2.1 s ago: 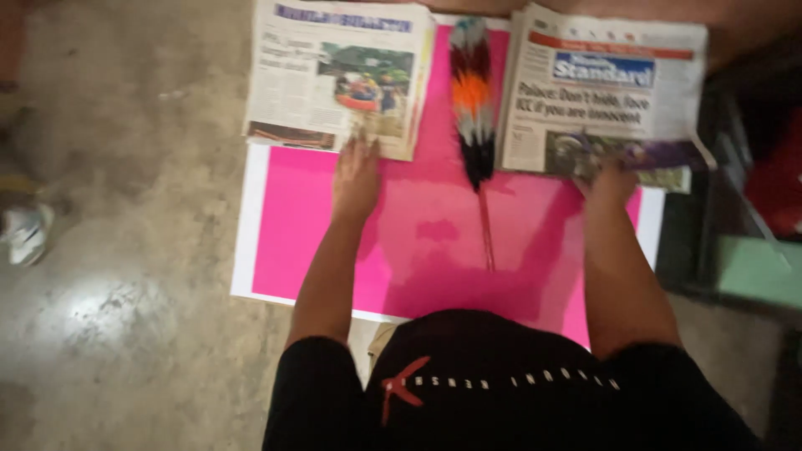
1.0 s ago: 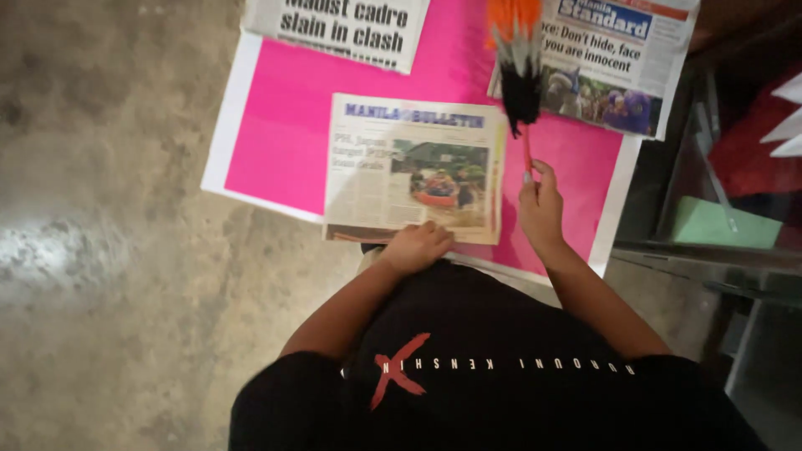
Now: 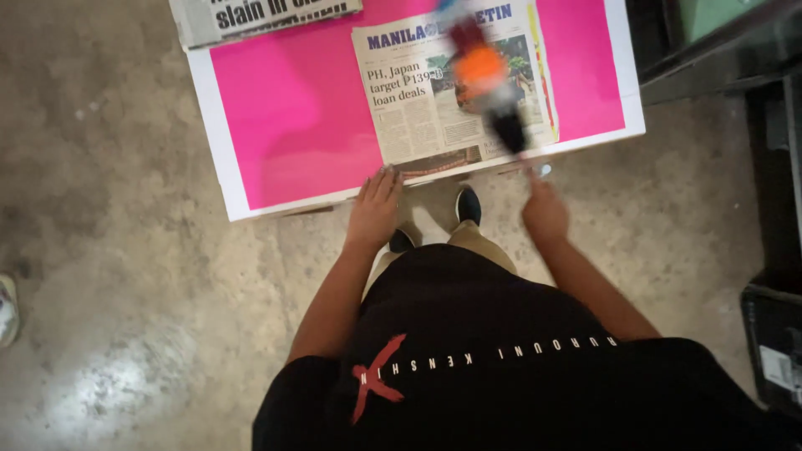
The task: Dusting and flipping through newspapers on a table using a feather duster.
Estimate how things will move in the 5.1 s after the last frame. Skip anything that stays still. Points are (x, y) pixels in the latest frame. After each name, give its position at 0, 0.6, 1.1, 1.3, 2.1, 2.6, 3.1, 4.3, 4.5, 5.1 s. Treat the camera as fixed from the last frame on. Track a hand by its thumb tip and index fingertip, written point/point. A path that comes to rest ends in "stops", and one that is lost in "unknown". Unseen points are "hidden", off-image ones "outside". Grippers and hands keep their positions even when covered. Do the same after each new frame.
multicolored feather duster: (490, 90) (528, 87) (397, 107) (358, 123) (564, 49) (678, 67) (527, 83) (560, 71) (446, 108) (378, 144)
Manila Bulletin newspaper: (454, 88) (454, 88) (454, 88) (454, 88) (444, 84) (474, 77) (460, 92) stops
left hand: (393, 203)/(398, 176) (392, 200)/(394, 171) (394, 210)/(394, 174) (391, 209)/(393, 176) (393, 177)/(403, 161) (344, 8)/outside (385, 163)/(387, 143) (407, 202)/(406, 172) (411, 205)/(408, 174) (415, 214)/(411, 176)
right hand: (536, 199)/(532, 167) (557, 197)/(555, 168) (462, 211)/(455, 183) (458, 211)/(445, 180) (554, 182)/(562, 158) (611, 200)/(630, 177) (536, 210)/(539, 190) (561, 186)/(567, 163) (499, 217)/(488, 184) (465, 217)/(452, 186)

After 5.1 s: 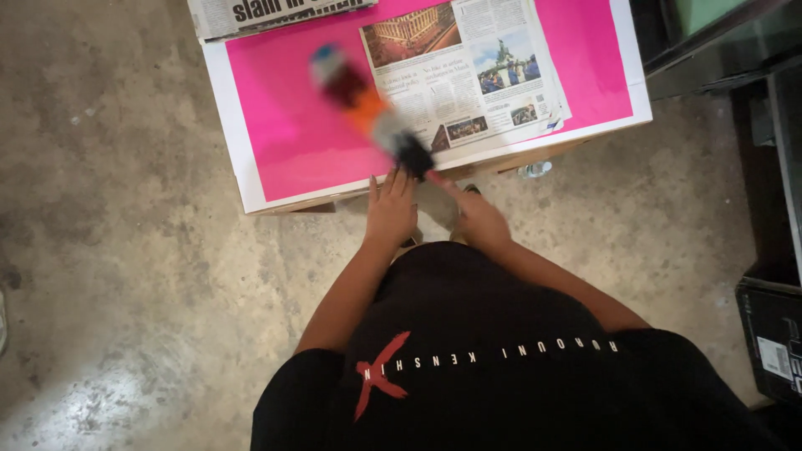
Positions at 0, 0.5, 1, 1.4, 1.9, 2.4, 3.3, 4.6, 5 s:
multicolored feather duster: (378, 125) (266, 95) (264, 103) (189, 135) stops
Manila Bulletin newspaper: (464, 79) (464, 79) (459, 81) (456, 86) (441, 92) (437, 59) outside outside outside
left hand: (414, 205)/(410, 167) (338, 177)/(337, 168) (337, 168)/(317, 155) (399, 158)/(387, 147) (391, 157)/(388, 147) (338, 83)/(339, 53) (414, 166)/(405, 143) (497, 49)/(482, 17) (361, 41)/(354, 33)
right hand: (465, 208)/(451, 176) (420, 197)/(407, 168) (471, 164)/(462, 139) (471, 174)/(461, 144) (510, 133)/(510, 119) (547, 15)/(534, 11) (557, 119)/(571, 104) (557, 72)/(566, 68) (445, 132)/(431, 99)

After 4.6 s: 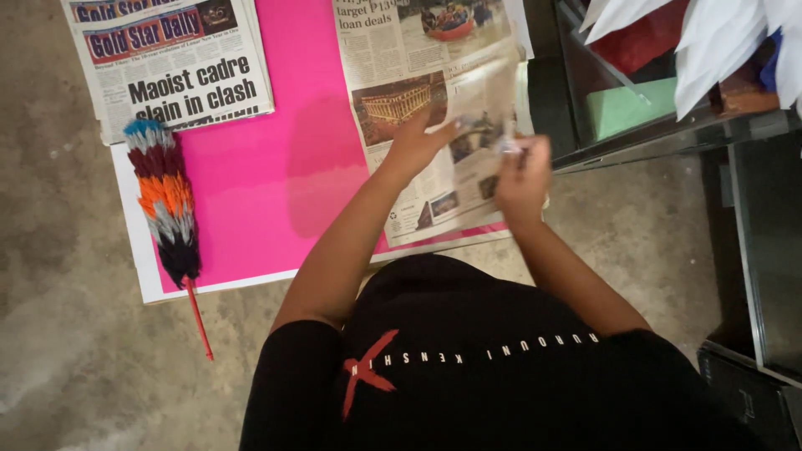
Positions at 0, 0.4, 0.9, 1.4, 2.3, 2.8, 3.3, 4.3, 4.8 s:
multicolored feather duster: (169, 213) (169, 213) (169, 213) (169, 213) (336, 185) (309, 192) (196, 134) (146, 50) (165, 42)
Manila Bulletin newspaper: (439, 81) (416, 114) (366, 121) (356, 96) stops
left hand: (459, 129)/(446, 99) (334, 124)/(327, 116) (214, 187)/(209, 189) (197, 235)/(158, 241) (334, 284)/(332, 278) (307, 288)/(306, 281) (246, 242)/(244, 222) (218, 169)/(210, 165) (253, 175)/(243, 165)
right hand: (513, 150)/(521, 146) (408, 207)/(394, 180) (409, 207)/(397, 177) (407, 206)/(397, 177) (409, 206)/(397, 176) (406, 194)/(398, 167) (402, 193)/(394, 165) (396, 204)/(388, 173) (399, 203)/(392, 180)

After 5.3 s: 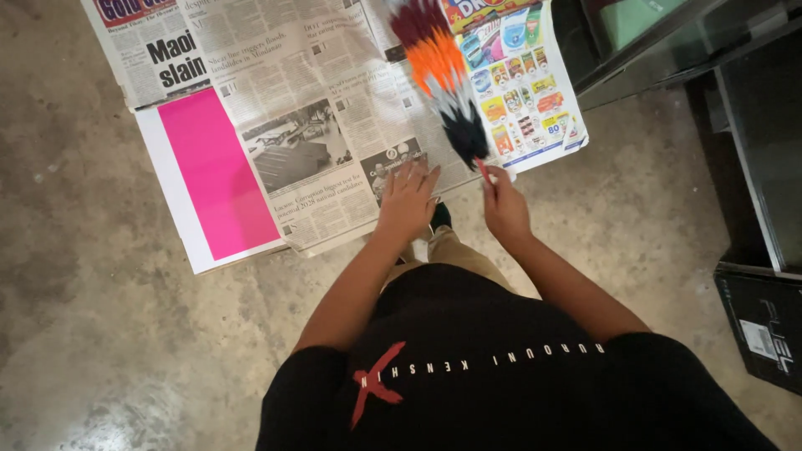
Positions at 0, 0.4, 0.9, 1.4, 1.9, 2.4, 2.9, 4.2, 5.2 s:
multicolored feather duster: (445, 81) (474, 130) (456, 141) (433, 11) outside outside outside (175, 147) (175, 147)
Manila Bulletin newspaper: (382, 73) (382, 73) (382, 73) (382, 73) (382, 73) (382, 73) (382, 73) (398, 70) (412, 77)
left hand: (434, 201)/(432, 169) (430, 205)/(431, 170) (429, 205)/(431, 172) (425, 205)/(430, 174) (423, 203)/(430, 172) (422, 202)/(428, 172) (423, 182)/(418, 153) (368, 216)/(354, 183) (409, 140)/(406, 132)
right hand: (485, 185)/(486, 169) (521, 227)/(514, 197) (514, 234)/(503, 205) (479, 131)/(473, 112) (489, 85)/(481, 54) (520, 87)/(518, 57) (487, 95)/(490, 68) (572, 127)/(583, 132) (438, 171)/(432, 163)

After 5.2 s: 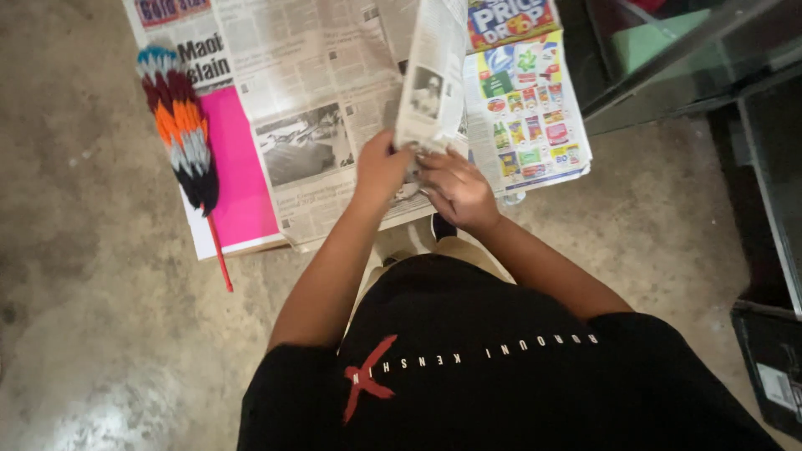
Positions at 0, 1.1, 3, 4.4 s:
Manila Bulletin newspaper: (414, 88) (415, 88) (418, 99) (425, 110)
left hand: (411, 148)/(409, 140) (302, 215)/(297, 223) (429, 136)/(411, 100) (428, 195)/(412, 160)
right hand: (435, 179)/(429, 171) (425, 126)/(419, 92) unknown

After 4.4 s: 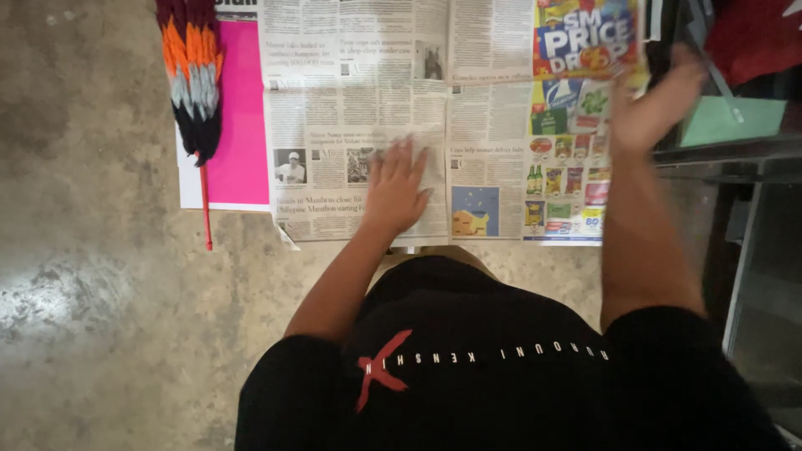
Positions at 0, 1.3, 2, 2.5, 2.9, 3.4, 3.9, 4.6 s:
multicolored feather duster: (193, 73) (193, 73) (193, 73) (410, 156) (273, 132) (299, 57) outside outside
left hand: (429, 190)/(422, 149) (297, 205)/(298, 204) (234, 180)/(196, 184) (335, 248)/(334, 240) (289, 249)/(289, 247) (279, 197)/(277, 187) (291, 92)/(285, 87) (373, 155)/(380, 151)
right hand: (606, 79)/(645, 61) (440, 172)/(441, 134) (438, 172)/(440, 137) (445, 177)/(446, 144) (442, 175)/(445, 141) (444, 177)/(446, 140) (445, 175)/(449, 137) (436, 178)/(442, 145)

